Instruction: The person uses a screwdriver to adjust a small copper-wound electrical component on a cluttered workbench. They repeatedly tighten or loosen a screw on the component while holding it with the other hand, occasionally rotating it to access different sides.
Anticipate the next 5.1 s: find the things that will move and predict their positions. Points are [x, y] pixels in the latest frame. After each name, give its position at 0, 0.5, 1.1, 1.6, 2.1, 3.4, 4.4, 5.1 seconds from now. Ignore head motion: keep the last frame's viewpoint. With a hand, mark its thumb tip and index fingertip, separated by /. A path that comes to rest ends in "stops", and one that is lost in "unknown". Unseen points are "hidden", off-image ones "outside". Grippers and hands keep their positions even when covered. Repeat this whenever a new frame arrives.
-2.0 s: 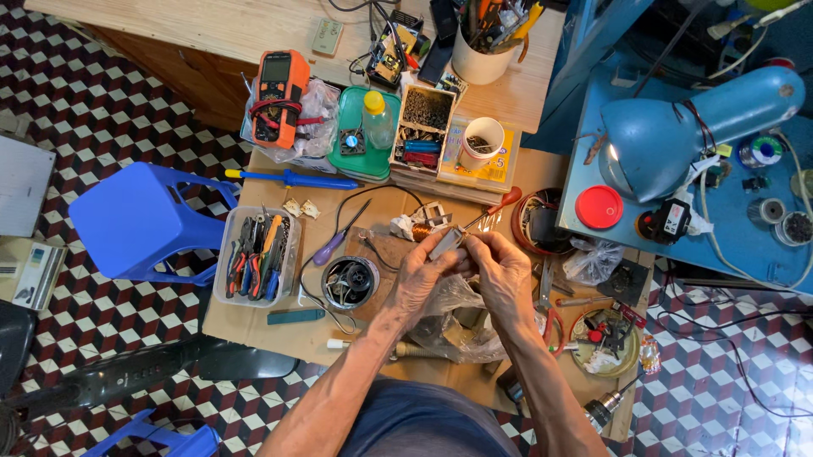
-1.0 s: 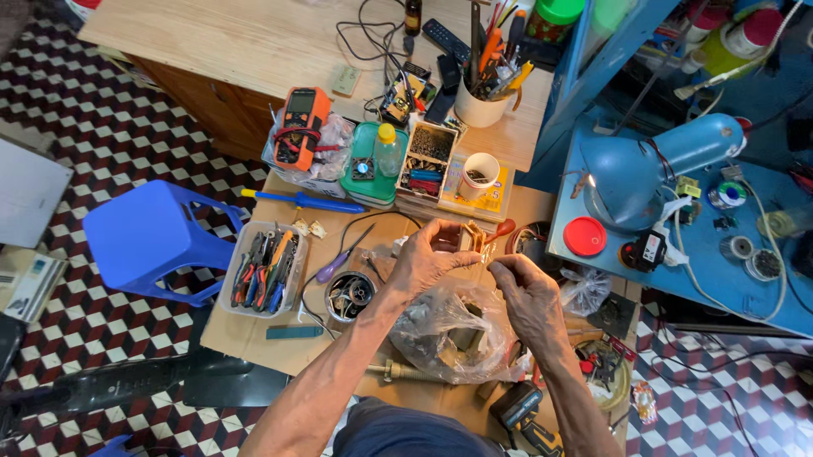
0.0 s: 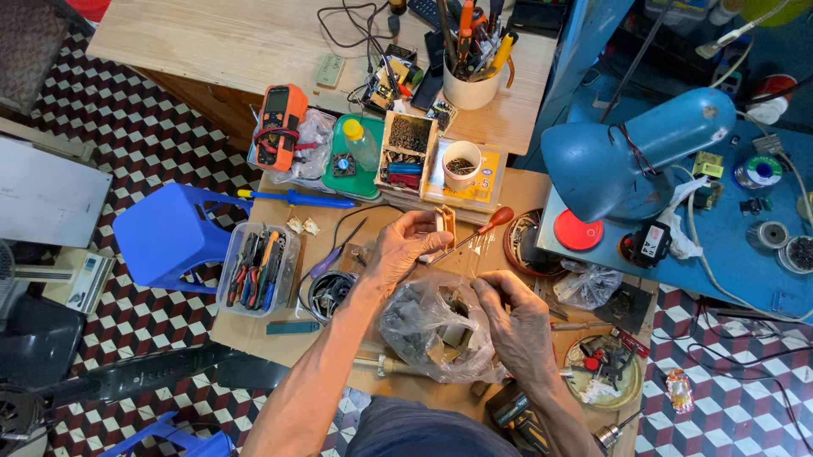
small plastic bobbin with copper winding: [445, 227] [447, 229] [452, 227] [456, 232] [453, 280] [465, 248] [458, 274] [454, 245]
left hand: [446, 237]/[441, 219] [444, 234]/[443, 222] [447, 227]/[450, 224] [448, 233]/[456, 228] [448, 286]/[459, 275] [459, 248]/[468, 242] [452, 275]/[457, 264] [447, 245]/[450, 239]
right hand: [479, 286]/[478, 285] [475, 291]/[475, 290] [476, 292]/[473, 296] [473, 280]/[468, 285] [463, 215]/[467, 213] [477, 292]/[478, 285] [471, 227]/[471, 224] [468, 291]/[469, 285]

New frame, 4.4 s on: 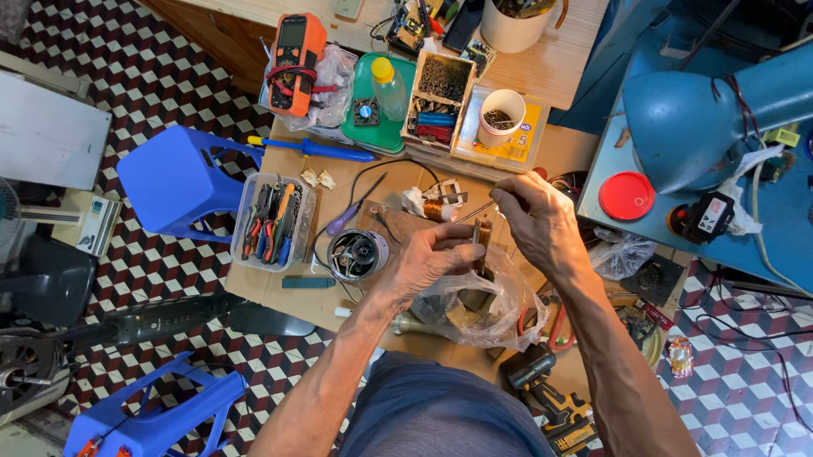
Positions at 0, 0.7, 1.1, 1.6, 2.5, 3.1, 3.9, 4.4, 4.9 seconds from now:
small plastic bobbin with copper winding: [481, 246] [478, 214] [477, 212] [479, 215] [482, 243] [478, 223] [476, 243] [474, 238] [457, 215]
left hand: [477, 248]/[480, 234] [471, 214]/[473, 207] [473, 214]/[475, 205] [474, 215]/[480, 211] [479, 248]/[477, 229] [473, 225]/[477, 216] [472, 251]/[475, 233] [472, 250]/[465, 225] [462, 233]/[451, 207]
right hand: [499, 196]/[499, 192] [492, 265]/[493, 258] [491, 269]/[490, 261] [489, 263]/[488, 258] [501, 216]/[503, 211] [490, 265]/[489, 258] [489, 200]/[488, 193] [490, 243]/[492, 234] [520, 244]/[524, 237]

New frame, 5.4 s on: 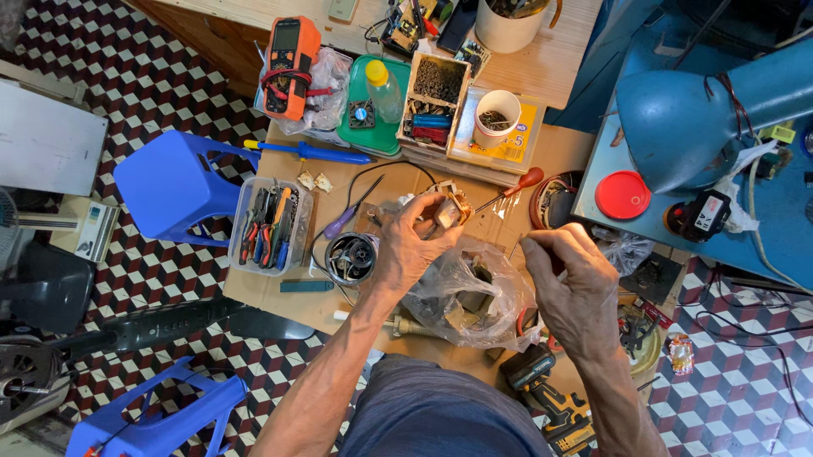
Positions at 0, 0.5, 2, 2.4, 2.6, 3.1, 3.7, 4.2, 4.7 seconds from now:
small plastic bobbin with copper winding: [450, 211] [452, 206] [465, 208] [458, 208] [459, 211] [457, 213] [476, 224] [480, 256] [477, 243]
left hand: [459, 231]/[444, 199] [462, 227]/[446, 195] [459, 217]/[466, 204] [440, 214]/[456, 203] [441, 220]/[459, 209] [450, 210]/[455, 211] [468, 228]/[473, 210] [480, 270]/[476, 242] [480, 263]/[471, 229]
right hand: [526, 246]/[528, 242] [507, 279]/[507, 271] [488, 274]/[490, 271] [483, 276]/[484, 269] [486, 276]/[488, 271] [493, 270]/[494, 265] [488, 256]/[487, 252] [504, 198]/[508, 194] [504, 248]/[512, 245]

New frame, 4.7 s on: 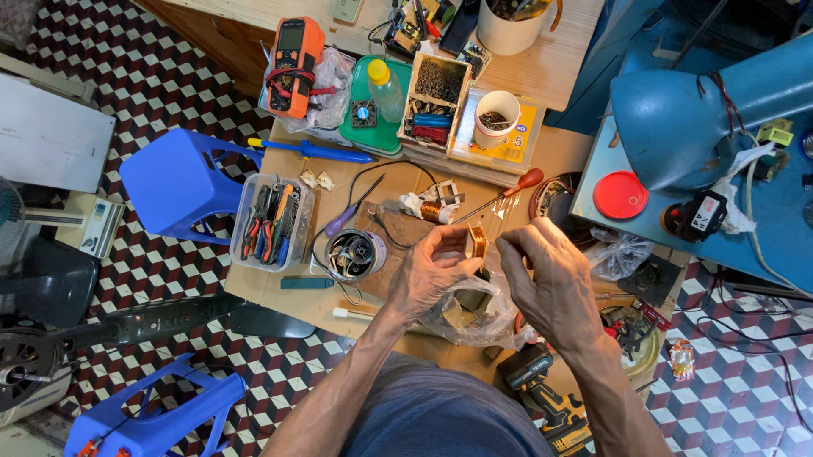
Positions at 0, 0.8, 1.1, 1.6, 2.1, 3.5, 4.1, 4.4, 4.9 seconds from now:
left hand: [477, 263]/[470, 230] [467, 246]/[469, 231] [465, 243]/[469, 232] [463, 240]/[469, 231] [460, 260]/[475, 244] [469, 258]/[452, 222] [482, 261]/[473, 238] [478, 252]/[474, 240] [477, 245]/[471, 242]
right hand: [501, 247]/[509, 244] [488, 282]/[494, 278] [489, 278]/[495, 275] [486, 276]/[491, 272] [487, 249]/[485, 246] [494, 285]/[497, 278] [501, 279]/[504, 273] [497, 278]/[501, 273] [494, 281]/[497, 280]

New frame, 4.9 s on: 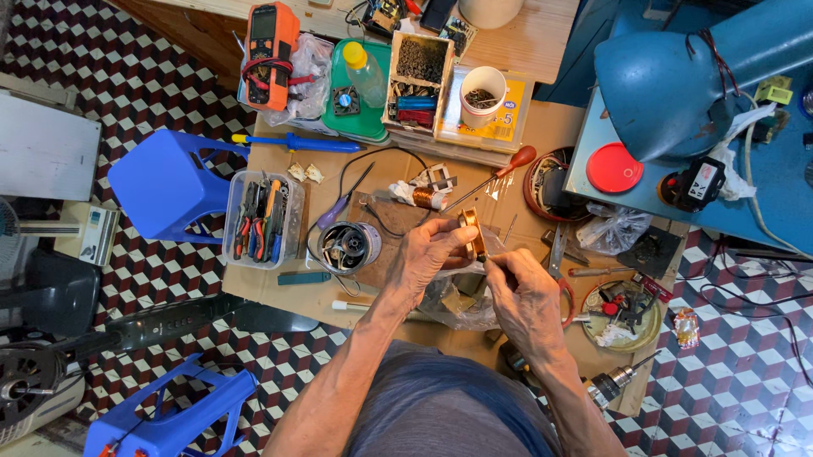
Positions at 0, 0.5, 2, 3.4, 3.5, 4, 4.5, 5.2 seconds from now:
small plastic bobbin with copper winding: [473, 235] [476, 235] [458, 243] [459, 242] [460, 242] [463, 241] [465, 236] [459, 237]
left hand: [469, 231]/[466, 227] [457, 224]/[467, 226] [438, 229]/[466, 236] [467, 262]/[454, 225] [468, 261]/[454, 226] [474, 259]/[457, 226] [470, 250]/[455, 224] [449, 235]/[455, 228]
right hand: [489, 267]/[492, 266] [491, 253]/[495, 252] [492, 226]/[490, 224] [485, 253]/[486, 243] [484, 254]/[487, 247] [488, 259]/[490, 254] [482, 262]/[484, 259] [478, 261]/[481, 260]

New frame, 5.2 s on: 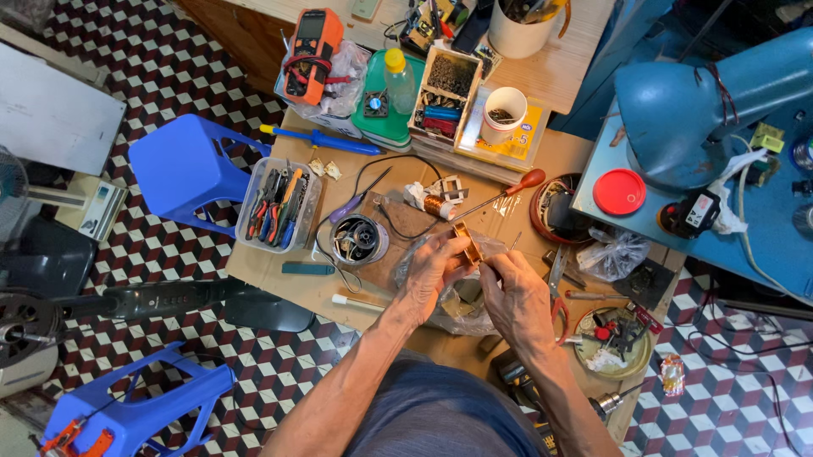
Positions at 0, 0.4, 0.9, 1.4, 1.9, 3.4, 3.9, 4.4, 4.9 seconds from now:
small plastic bobbin with copper winding: [467, 245] [440, 245] [390, 221] [384, 204] [377, 195] [392, 302] [431, 306] [511, 416] outside
copper wire spool with white ends: [433, 206] [433, 206] [433, 206] [433, 206] [437, 205] [473, 327] [482, 327] [516, 414] outside
left hand: [459, 241]/[463, 238] [444, 248]/[444, 235] [377, 214]/[393, 218] [375, 194]/[396, 207] [367, 186]/[388, 201] [385, 293]/[404, 304] [434, 301]/[439, 311] [516, 410]/[527, 430] outside
right hand: [484, 269]/[486, 268] [460, 267]/[463, 265] [422, 244]/[420, 247] [432, 223]/[437, 215] [447, 222]/[455, 204] [461, 337]/[468, 344] [469, 336]/[485, 344] [499, 424]/[493, 428] outside

